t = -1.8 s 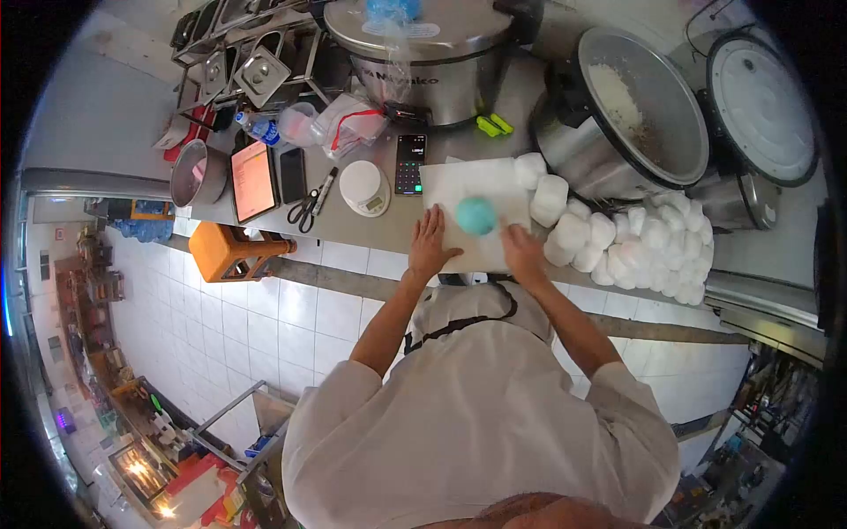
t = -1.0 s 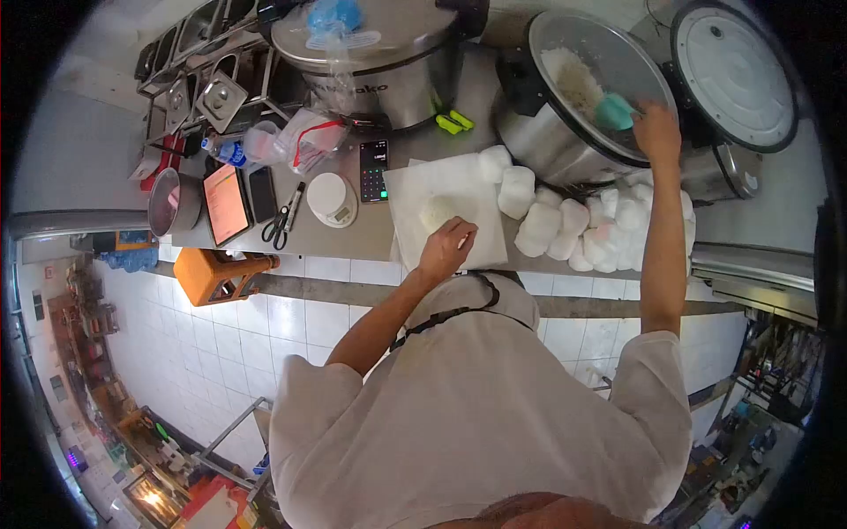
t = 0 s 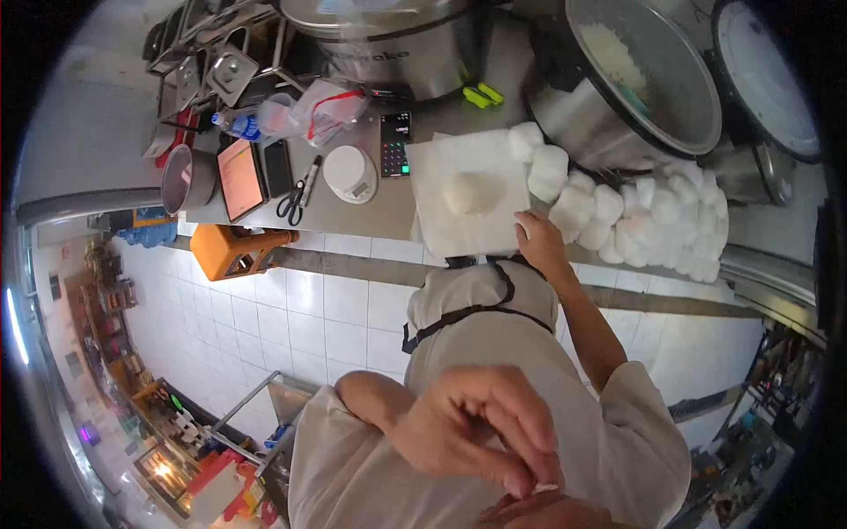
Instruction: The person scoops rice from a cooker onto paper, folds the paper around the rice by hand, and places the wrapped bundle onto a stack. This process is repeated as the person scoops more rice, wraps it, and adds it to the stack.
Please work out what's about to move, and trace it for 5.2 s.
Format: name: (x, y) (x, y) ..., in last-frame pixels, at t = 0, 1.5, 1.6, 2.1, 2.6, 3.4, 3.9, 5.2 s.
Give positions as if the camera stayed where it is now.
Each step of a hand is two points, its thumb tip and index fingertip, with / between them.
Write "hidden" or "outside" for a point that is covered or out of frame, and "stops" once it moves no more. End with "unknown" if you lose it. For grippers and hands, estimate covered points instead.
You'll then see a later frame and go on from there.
white wrapping paper sheet: (470, 193) (461, 200) (458, 201) (459, 195) (459, 195) (458, 201) (455, 200) (456, 208)
black phone showing calculator: (396, 144) (396, 144) (396, 144) (396, 144) (379, 131) (377, 148) stops
left hand: (499, 489)/(545, 447) (421, 223)/(414, 225) (421, 225)/(415, 227) (401, 156)/(380, 141) (394, 139)/(367, 117) (445, 242)/(444, 240) (447, 236)/(436, 224) (448, 243)/(447, 239)
right hand: (517, 224)/(517, 213) (548, 179)/(545, 174) (548, 180)/(544, 176) (530, 451)/(481, 346) (521, 295)/(521, 275) (505, 251)/(506, 232) (490, 210)/(491, 208) (504, 242)/(503, 233)

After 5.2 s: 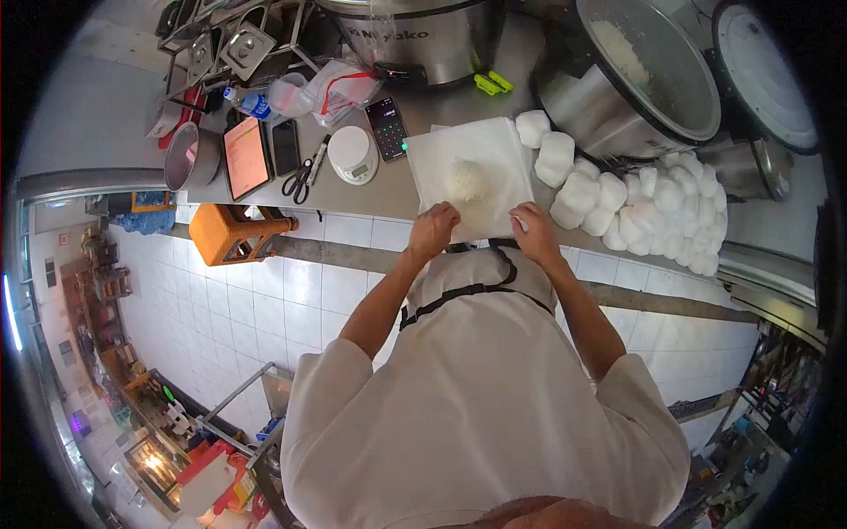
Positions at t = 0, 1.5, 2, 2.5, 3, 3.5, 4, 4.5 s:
white wrapping paper sheet: (470, 180) (474, 171) (468, 170) (476, 169) (464, 161) stops
left hand: (456, 223)/(455, 219) (453, 200)/(450, 193) (431, 181)/(427, 188) (445, 144)/(430, 128) (455, 179)/(464, 163) (444, 208)/(452, 186) (433, 185)/(436, 180) (445, 195)/(444, 172)
right hand: (512, 222)/(511, 214) (481, 231)/(472, 204) (471, 220)/(468, 188) (473, 227)/(468, 193) (472, 224)/(468, 190) (496, 183)/(481, 163) (491, 171)/(483, 157) (486, 186)/(484, 180)

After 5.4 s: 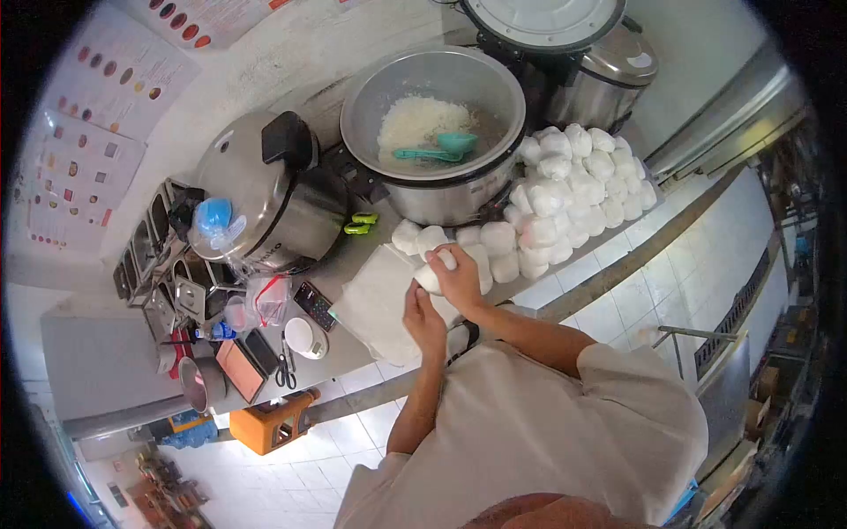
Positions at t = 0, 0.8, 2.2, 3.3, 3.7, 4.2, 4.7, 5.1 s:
teal rice scoop: (454, 142) (454, 142) (423, 116) (424, 169) (416, 176) (434, 134) (439, 162) (423, 127)
white wrapping paper sheet: (434, 272) (449, 284) stops
mound of white rice: hidden hidden hidden hidden hidden (422, 129) (412, 132) (403, 135)
left hand: (425, 291)/(420, 280) (447, 273)/(435, 279) (379, 199)/(345, 187) (366, 189)/(344, 184) (363, 190)/(340, 184) (379, 221)/(362, 213) (456, 231)/(415, 200) (424, 276)/(403, 250)
right hand: (428, 256)/(435, 258) (490, 254)/(481, 240) (456, 102)/(456, 102) (446, 140)/(455, 139) (439, 160)/(442, 157) (464, 114)/(480, 117) (454, 143)/(462, 136) (456, 113)/(479, 126)

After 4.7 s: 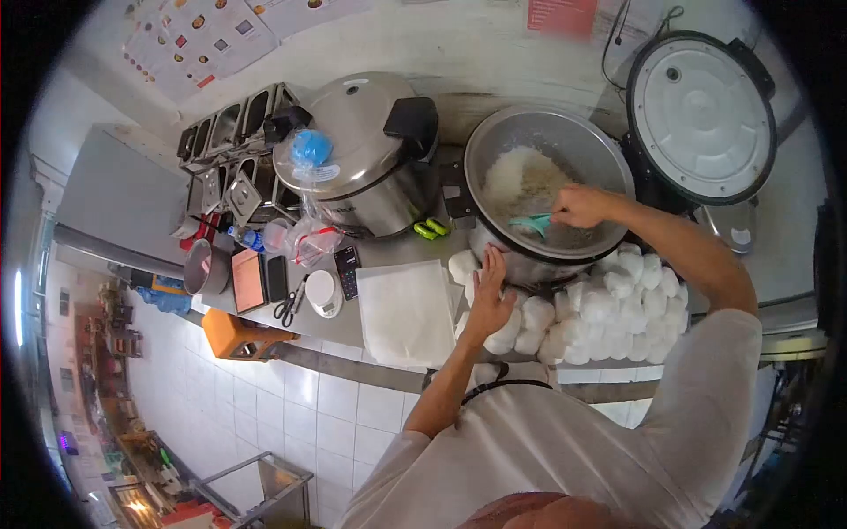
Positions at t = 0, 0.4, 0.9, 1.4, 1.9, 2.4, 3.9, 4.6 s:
teal rice scoop: (532, 225) (540, 193) (411, 312) (405, 316) (405, 316) (400, 315) (508, 215) (508, 215)
mound of white rice: (531, 195) (525, 196) (391, 316) hidden hidden hidden (384, 312) (384, 312)
left hand: (512, 294)/(495, 248) (462, 313)/(458, 280) (380, 349)/(380, 355) (379, 346)/(373, 353) (379, 308)/(394, 295) (372, 298)/(374, 283) (370, 403)/(369, 403) (370, 338)/(364, 328)
right hand: (555, 220)/(565, 218) (576, 203)/(587, 227) (428, 325)/(423, 328) (424, 340)/(414, 323) (423, 336)/(415, 318) (421, 328)/(409, 311) (426, 349)/(416, 328) (426, 326)/(427, 323)

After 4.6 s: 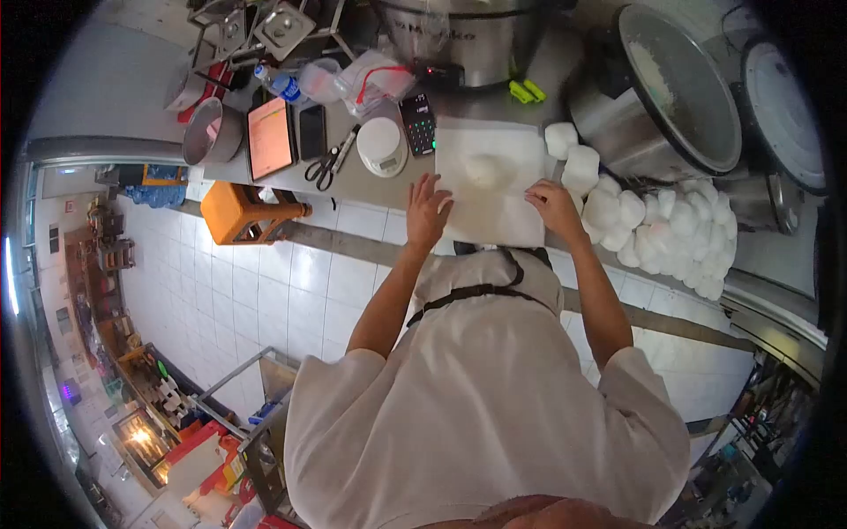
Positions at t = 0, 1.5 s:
left hand: (451, 205)/(445, 190) (464, 156)/(468, 147)
right hand: (528, 196)/(528, 193) (493, 217)/(491, 183)

